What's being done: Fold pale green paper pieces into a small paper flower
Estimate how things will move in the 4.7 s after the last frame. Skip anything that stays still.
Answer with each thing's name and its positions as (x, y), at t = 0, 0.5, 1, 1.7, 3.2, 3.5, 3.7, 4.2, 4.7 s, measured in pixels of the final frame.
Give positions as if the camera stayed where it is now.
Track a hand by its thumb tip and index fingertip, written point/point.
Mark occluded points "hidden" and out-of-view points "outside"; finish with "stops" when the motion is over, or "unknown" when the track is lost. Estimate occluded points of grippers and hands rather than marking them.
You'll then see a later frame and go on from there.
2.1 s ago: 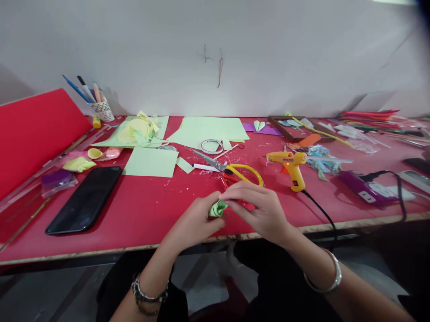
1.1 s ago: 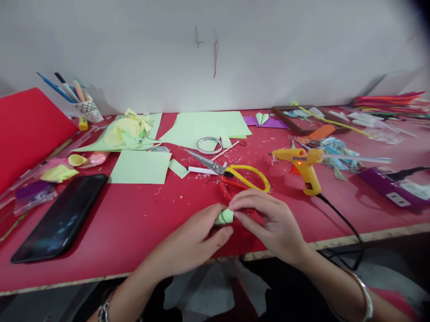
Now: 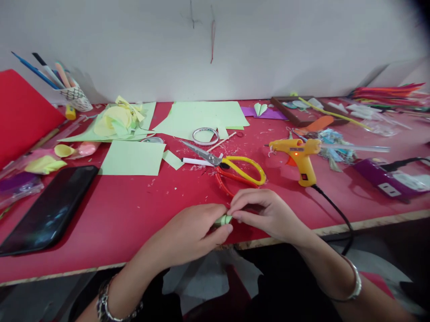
pale green folded paper cone: (224, 220) (222, 211) (225, 207) (224, 189) (229, 204) (227, 204) (218, 208) (225, 203) (221, 209)
left hand: (230, 224)/(219, 233) (235, 219)/(228, 222) (234, 217)/(230, 217) (223, 198)/(226, 189) (33, 231)/(26, 200) (41, 209)/(33, 190) (142, 232)/(146, 198) (231, 207)/(232, 196) (230, 228)/(223, 223)
right hand: (232, 215)/(229, 219) (232, 204)/(229, 204) (235, 197)/(233, 198) (226, 202)/(220, 182) (222, 220)/(227, 219) (220, 224)/(224, 219) (216, 230)/(218, 224) (218, 219)/(218, 221) (216, 226)/(224, 241)

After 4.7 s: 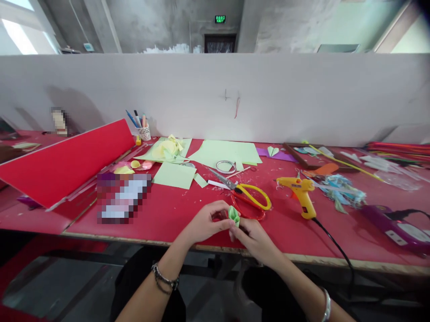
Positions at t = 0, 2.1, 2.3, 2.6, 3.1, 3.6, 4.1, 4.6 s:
pale green folded paper cone: (234, 216) (219, 221) (213, 218) (207, 214) (196, 207) (202, 199) stops
pale green folded paper cone: (271, 151) (271, 151) (265, 147) (257, 142) (241, 130) (208, 196) (211, 199) (214, 199)
pale green folded paper cone: (275, 151) hidden hidden hidden (242, 127) (237, 142) (229, 162) (218, 192)
clear bag of yellow clay: (124, 170) (124, 170) (124, 170) (124, 170) (124, 170) (124, 170) (124, 171) (111, 158)
left hand: (238, 222)/(234, 222) (218, 218)/(221, 211) unknown
right hand: (229, 226)/(234, 240) (255, 133)/(256, 131) unknown

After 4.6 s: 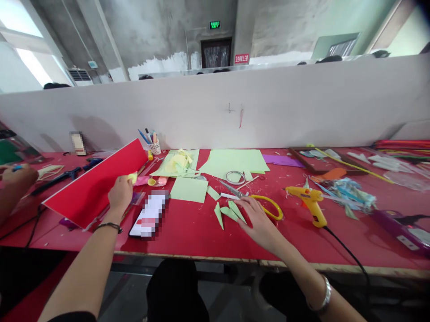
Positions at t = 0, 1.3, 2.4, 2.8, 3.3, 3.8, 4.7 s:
clear bag of yellow clay: (132, 178) (221, 231) (237, 254) (233, 253) (243, 291) (249, 295) (225, 261)
left hand: (133, 179)/(133, 180) (212, 227)/(209, 219) (243, 256)/(235, 271) (238, 256)/(230, 272) (245, 273)/(236, 309) (242, 273)/(224, 315) (244, 272)/(240, 296)
right hand: (239, 218)/(233, 203) (237, 235)/(240, 245) (251, 262)/(255, 270) (242, 268)/(249, 274) (244, 290)/(253, 319) (257, 281)/(270, 310) (239, 280)/(236, 286)

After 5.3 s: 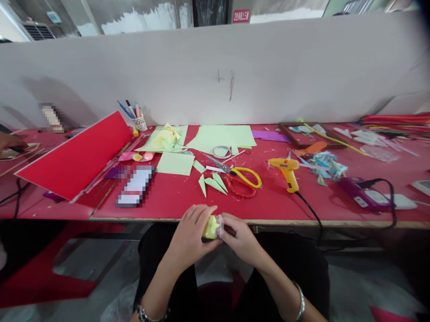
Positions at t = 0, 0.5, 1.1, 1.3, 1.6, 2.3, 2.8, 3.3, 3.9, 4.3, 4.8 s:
clear bag of yellow clay: (212, 227) (213, 232) (196, 224) (194, 223) (194, 222) (198, 229) (120, 199) (111, 175) (103, 180) stops
small piece of yellow clay: hidden hidden (243, 199) (233, 210) (230, 214) (234, 226) (236, 234) (228, 229) hidden hidden hidden
left hand: (222, 240)/(215, 211) (222, 238)/(216, 222) (201, 227)/(197, 219) (199, 226)/(195, 218) (199, 227)/(198, 217) (207, 235)/(205, 220) (130, 199)/(123, 192) (127, 174)/(115, 168) (211, 214)/(216, 218) (218, 224)/(218, 224) (203, 218)/(204, 210)
right hand: (216, 230)/(218, 236) (216, 231)/(217, 236) (252, 202)/(244, 201) (237, 207)/(232, 213) (228, 214)/(230, 212) (212, 234)/(195, 231) (232, 238)/(227, 238) (224, 226)/(221, 231) (215, 218)/(206, 204) (221, 223)/(210, 219) (269, 203)/(263, 199)

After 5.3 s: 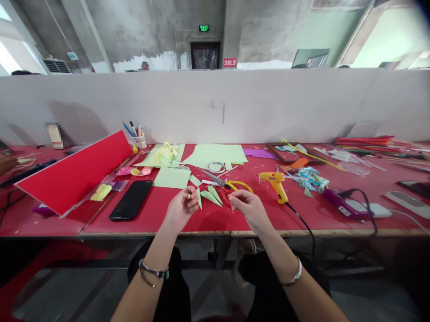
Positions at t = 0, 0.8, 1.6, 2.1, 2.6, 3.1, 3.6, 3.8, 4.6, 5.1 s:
clear bag of yellow clay: (101, 192) (101, 192) (103, 190) (191, 211) (212, 222) (217, 228) (221, 237) stops
left hand: (193, 194)/(192, 193) (197, 193)/(202, 190) (111, 187)/(102, 196) (179, 208)/(182, 210) (204, 213)/(203, 223) (210, 210)/(203, 225) (216, 218)/(208, 228) (215, 217)/(208, 229) (214, 222)/(200, 237) (215, 225)/(208, 234)
right hand: (229, 198)/(229, 198) (225, 193)/(222, 191) (234, 191)/(229, 191) (217, 204)/(212, 194) (226, 212)/(217, 209) (224, 210)/(224, 220) (220, 217)/(223, 227) (222, 219)/(227, 229) (219, 221)/(221, 233) (218, 222)/(223, 233)

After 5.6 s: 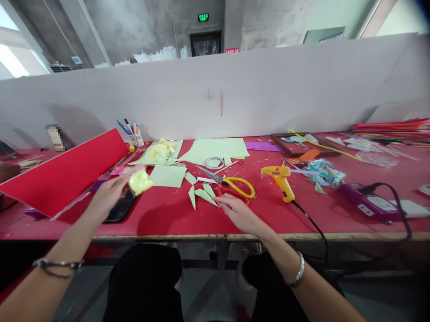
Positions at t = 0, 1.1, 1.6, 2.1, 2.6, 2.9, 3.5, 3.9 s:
pale green folded paper cone: (209, 191) (211, 192) (213, 188) (210, 188) (213, 182) (218, 186) (221, 193) (216, 190)
right hand: (221, 202)/(210, 199) (228, 189)/(229, 189) (226, 192)/(226, 193) (222, 190)/(221, 190) (227, 187)/(225, 186) (227, 186)/(224, 182) (233, 182)/(234, 180) (232, 183)/(231, 185)

